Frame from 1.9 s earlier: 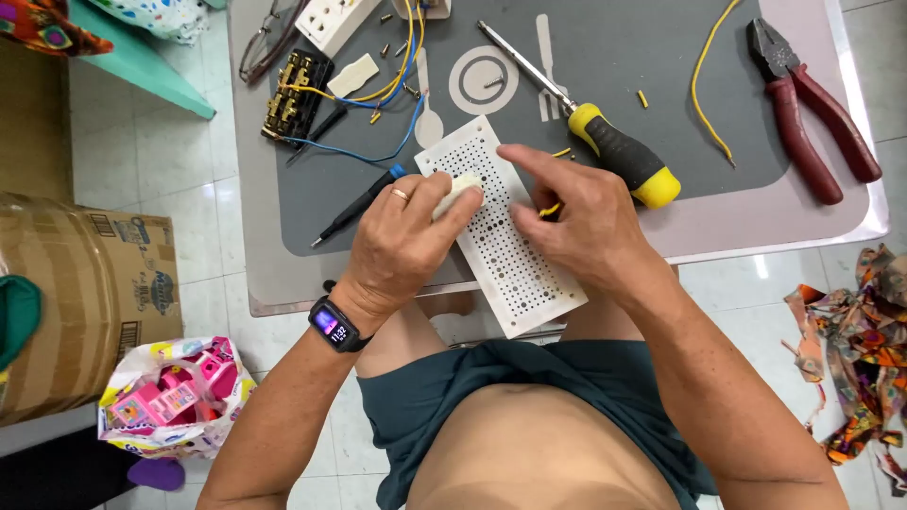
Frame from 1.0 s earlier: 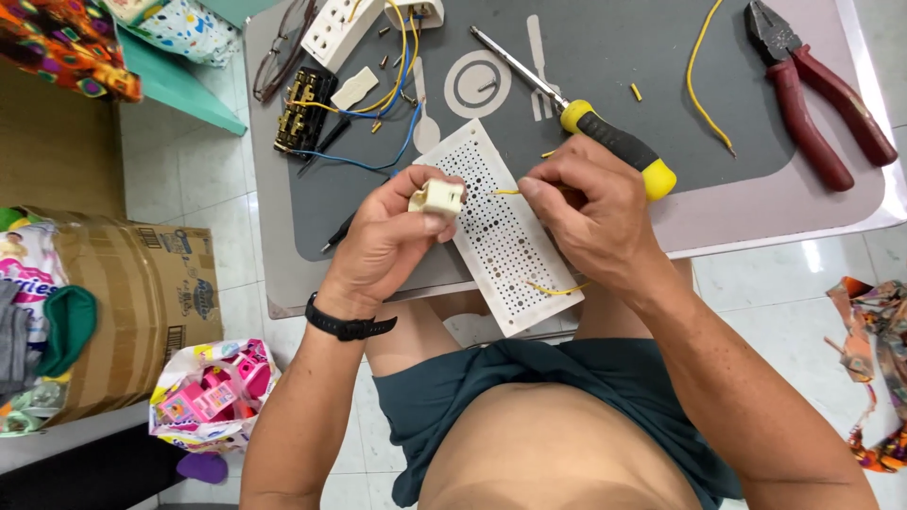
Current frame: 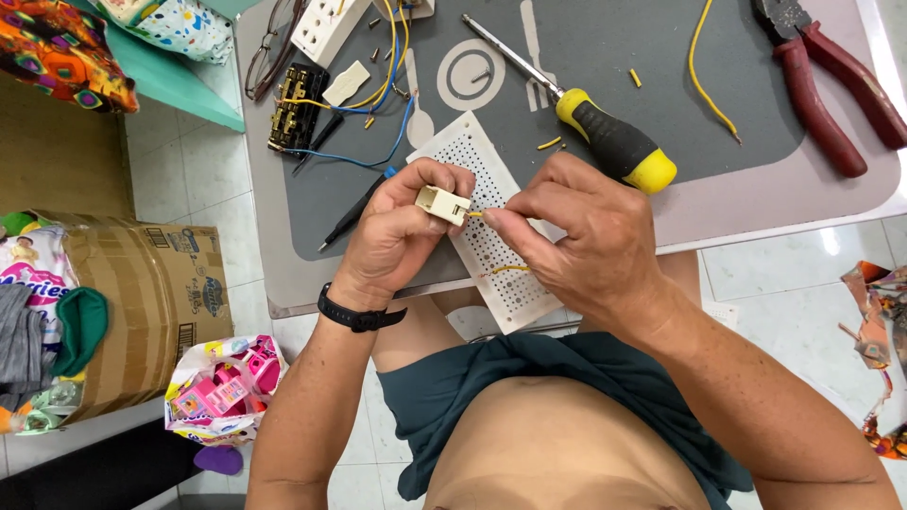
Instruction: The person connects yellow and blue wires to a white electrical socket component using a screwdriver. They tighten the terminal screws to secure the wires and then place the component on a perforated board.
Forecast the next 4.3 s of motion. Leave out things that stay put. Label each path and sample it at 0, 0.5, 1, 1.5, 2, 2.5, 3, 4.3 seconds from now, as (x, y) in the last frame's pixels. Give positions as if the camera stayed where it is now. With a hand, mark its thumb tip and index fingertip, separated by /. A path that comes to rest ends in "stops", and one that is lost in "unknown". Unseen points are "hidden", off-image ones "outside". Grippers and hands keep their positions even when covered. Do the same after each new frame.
white socket component with brass terminals: (442, 205) (451, 210) (462, 218) (465, 217) (464, 221) (465, 219) (464, 219) (457, 220)
short yellow wire: (510, 268) (520, 263) (549, 277) (545, 277) (538, 277) (545, 301) (546, 302) (544, 290)
small black screwdriver with blue cap: (353, 213) (353, 213) (353, 213) (353, 213) (353, 213) (353, 213) (353, 213) (271, 202)
left hand: (441, 229)/(446, 196) (457, 228)/(455, 208) (467, 231)/(480, 207) (475, 230)/(481, 203) (473, 229)/(480, 203) (472, 232)/(477, 199) (467, 229)/(474, 196) (295, 207)/(207, 141)
right hand: (485, 204)/(508, 214) (494, 207)/(514, 211) (507, 219)/(520, 217) (509, 215)/(516, 223) (501, 218)/(508, 220) (494, 224)/(493, 215) (501, 219)/(498, 219) (481, 221)/(478, 197)

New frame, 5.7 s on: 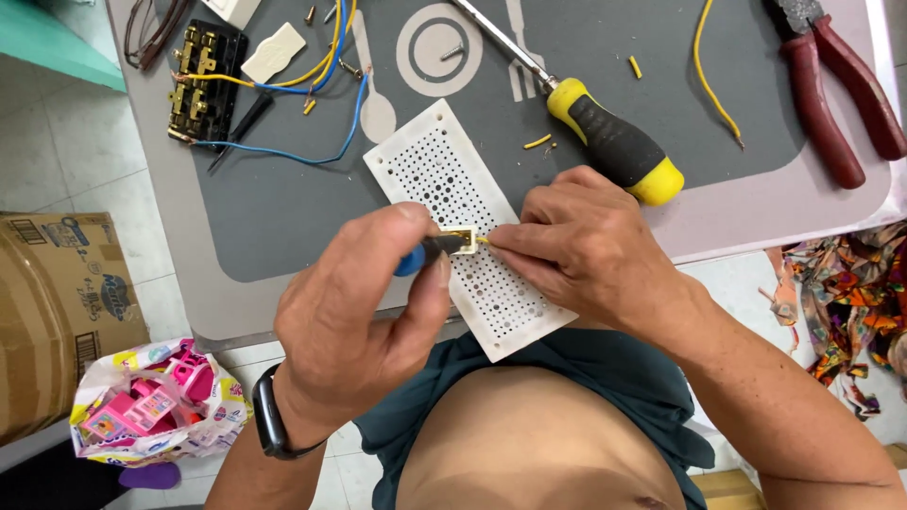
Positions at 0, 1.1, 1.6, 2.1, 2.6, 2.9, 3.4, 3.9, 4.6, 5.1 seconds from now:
white socket component with brass terminals: (453, 241) (458, 237) (463, 233) (469, 242) (466, 231) (453, 225) (472, 240) (452, 220) hidden hidden
short yellow wire: (485, 241) hidden (499, 258) hidden hidden hidden hidden hidden hidden hidden
small black screwdriver with blue cap: (432, 251) (444, 248) hidden hidden hidden (445, 250) hidden hidden hidden (431, 277)
left hand: (437, 259)/(416, 219) (451, 256)/(440, 196) (439, 221)/(440, 153) (481, 255)/(498, 219) (465, 237)/(458, 220) (505, 243)/(426, 231) (460, 230)/(434, 254) (470, 287)/(478, 296) (416, 218)/(442, 284) (338, 216)/(557, 59)
right hand: (490, 246)/(493, 235) (469, 241)/(497, 251) (458, 259)/(495, 221) (506, 235)/(499, 240) (479, 229)/(491, 240) (470, 237)/(477, 225) (481, 228)/(493, 242) (473, 230)/(497, 240) (463, 234)/(496, 245) (480, 259)/(495, 261)

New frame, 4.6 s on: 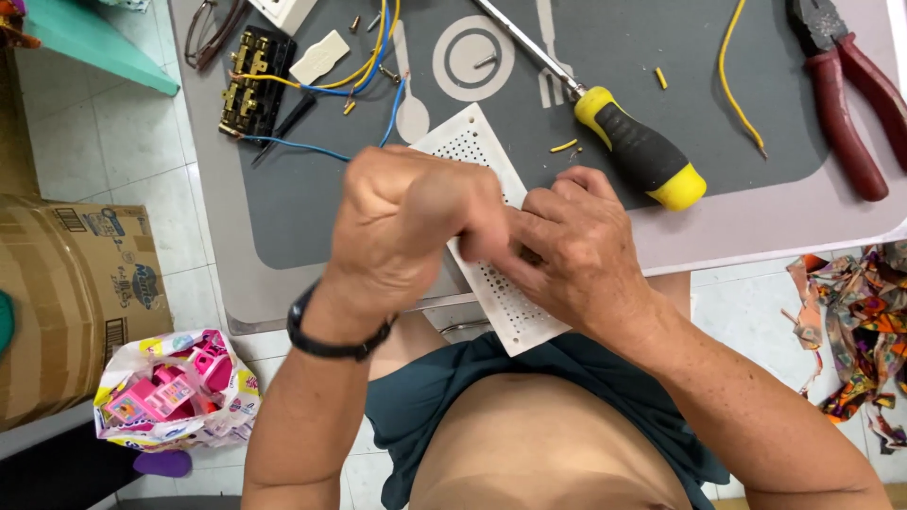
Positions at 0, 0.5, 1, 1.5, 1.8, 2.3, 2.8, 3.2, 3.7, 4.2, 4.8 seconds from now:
white socket component with brass terminals: hidden hidden hidden (441, 209) (472, 222) (449, 219) (455, 221) (457, 221) stops
short yellow wire: hidden hidden hidden (487, 247) (504, 229) (517, 244) (532, 260) (545, 274) hidden hidden hidden
small black screwdriver with blue cap: hidden (467, 243) (441, 227) (426, 235) (441, 226) (456, 219) (443, 216) (442, 221) (442, 226) (454, 219) (432, 227)
left hand: (459, 182)/(470, 260) (399, 169)/(586, 57) (392, 134)/(474, 35) (439, 252)/(462, 188) (457, 226)/(466, 210) (447, 220)/(455, 202) (450, 226)/(456, 203) stops
right hand: (486, 226)/(518, 239) (502, 249)/(517, 252) (449, 245)/(452, 203) (441, 221)/(462, 221) (442, 199)/(489, 208) (423, 231)/(519, 208) (428, 233)/(490, 207) (446, 215)/(499, 183) (445, 232)/(495, 221) (442, 224)/(517, 205) (440, 228)/(490, 227)

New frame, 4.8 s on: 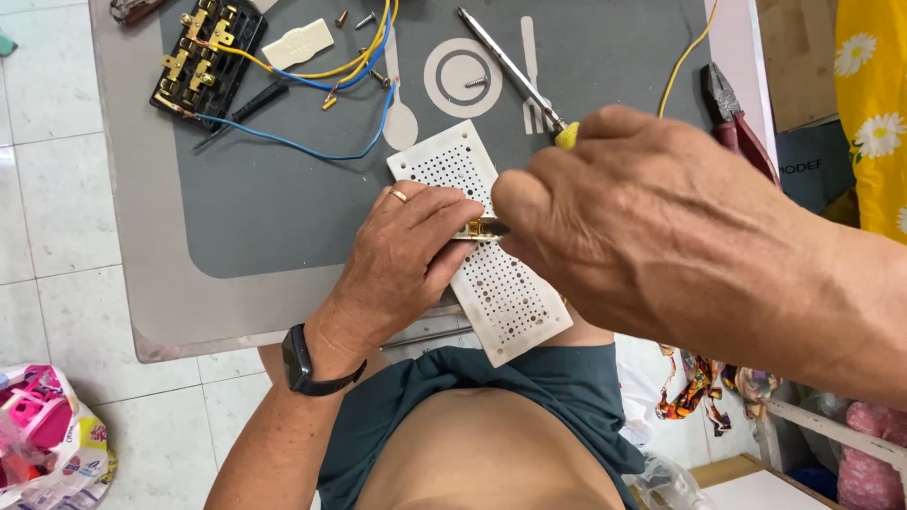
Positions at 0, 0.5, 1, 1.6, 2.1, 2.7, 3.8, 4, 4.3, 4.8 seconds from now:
white socket component with brass terminals: (476, 228) (474, 229) (469, 231) (474, 230) (475, 232) (472, 230) (498, 264) (503, 258) (495, 257) (492, 256)
short yellow wire: hidden hidden hidden (565, 297) (511, 248) hidden (538, 263) (543, 256) (532, 251) (528, 254)
small black screwdriver with blue cap: (495, 227) (508, 234) (499, 232) (489, 230) (525, 223) (524, 221) (580, 267) (586, 258) (578, 256) (574, 257)
left hand: (461, 236)/(476, 212) (463, 233)/(478, 209) (468, 240)/(471, 211) (458, 233)/(475, 211) (467, 235)/(479, 210) (470, 234)/(479, 214) (510, 277)/(523, 247) (504, 271)/(528, 240) (503, 269)/(523, 237) (499, 270)/(515, 238)
right hand: (503, 228)/(558, 229) (479, 243)/(571, 233) (480, 246)/(538, 239) (517, 216)/(555, 240) (514, 226)/(576, 214) (497, 221)/(567, 214) (562, 262)/(563, 278) (567, 255)/(563, 264) (556, 252)/(546, 256) (553, 252)/(548, 262)

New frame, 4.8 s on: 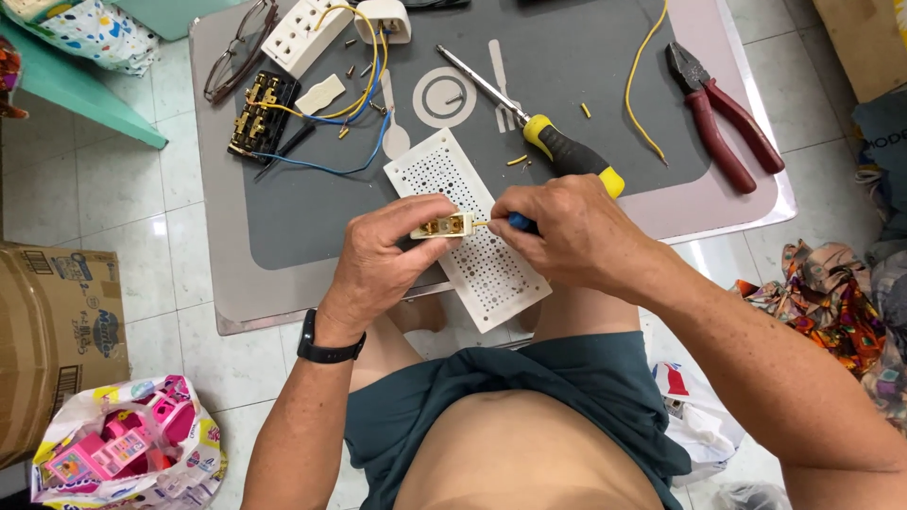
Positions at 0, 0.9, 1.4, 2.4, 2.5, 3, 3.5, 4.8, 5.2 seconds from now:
white socket component with brass terminals: (444, 225) (442, 238) (448, 243) (458, 236) (457, 235) (454, 236) (454, 234) (457, 196) (446, 200)
short yellow wire: (480, 224) (479, 238) (486, 247) (539, 245) (536, 243) (527, 239) (531, 245) (531, 214) (542, 211)
small black screwdriver with blue cap: (522, 222) (532, 240) (543, 253) (503, 198) (491, 198) (478, 196) (485, 210) (597, 163) (552, 195)
short blue wire: (340, 173) (340, 173) (340, 173) (340, 173) (340, 173) (340, 173) (340, 173) (340, 173) (384, 132)
left hand: (455, 238)/(457, 207) (458, 258)/(447, 224) (459, 258)/(454, 232) (468, 237)/(460, 222) (463, 235)/(460, 220) (458, 233)/(454, 219) (459, 235)/(454, 220) (460, 212)/(452, 185) (377, 163)/(369, 139)
right hand: (501, 220)/(499, 230) (500, 236)/(493, 241) (499, 248)/(507, 247) (523, 178)/(534, 177) (507, 178)/(513, 185) (492, 172)/(500, 183) (496, 192)/(500, 206) (595, 148)/(607, 66) (813, 434)/(826, 428)

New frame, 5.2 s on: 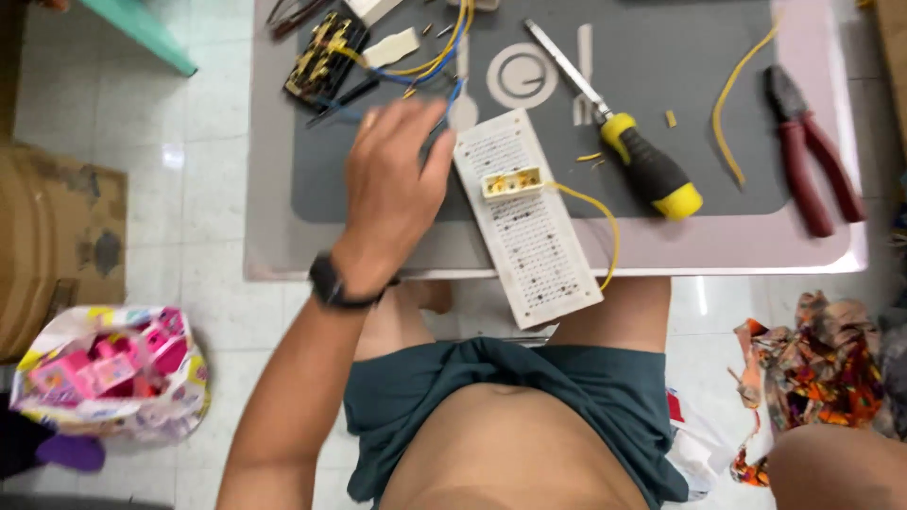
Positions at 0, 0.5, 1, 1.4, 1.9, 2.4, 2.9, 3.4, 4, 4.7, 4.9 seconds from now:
white socket component with brass terminals: (512, 184) (512, 184) (510, 190) (521, 186) (519, 205) (526, 203) (543, 211) (532, 209) (487, 214) (482, 214) (479, 215)
short yellow wire: (609, 217) (609, 217) (603, 302) (610, 296) (578, 266) (562, 250) (556, 251) (563, 256) (564, 239) hidden hidden
small black screwdriver with blue cap: (650, 203) (591, 216) (558, 200) (570, 195) (581, 206) (577, 223) (577, 227) (581, 235) (657, 219) (495, 210) (483, 211)
short blue wire: (451, 102) (364, 193) (360, 199) (390, 189) (384, 217) (390, 216) (398, 216) (410, 206) (373, 216) stops
left hand: (446, 133)/(443, 105) (425, 204)/(409, 201) (425, 201)/(425, 197) (398, 194)/(414, 185) (440, 209)/(452, 196) (444, 212)/(461, 207) (462, 218)/(480, 209) (466, 219)/(482, 211) (465, 226)/(466, 205) stops
right hand: (814, 486)/(828, 483) (549, 238)/(560, 166) (523, 201)/(523, 170) (532, 195)/(528, 169) (534, 217)/(522, 182) (530, 224)/(528, 182) (529, 227)/(532, 195) (534, 227)/(537, 187) (716, 132)/(764, 40) (507, 175)/(502, 178) (492, 183)/(496, 180)

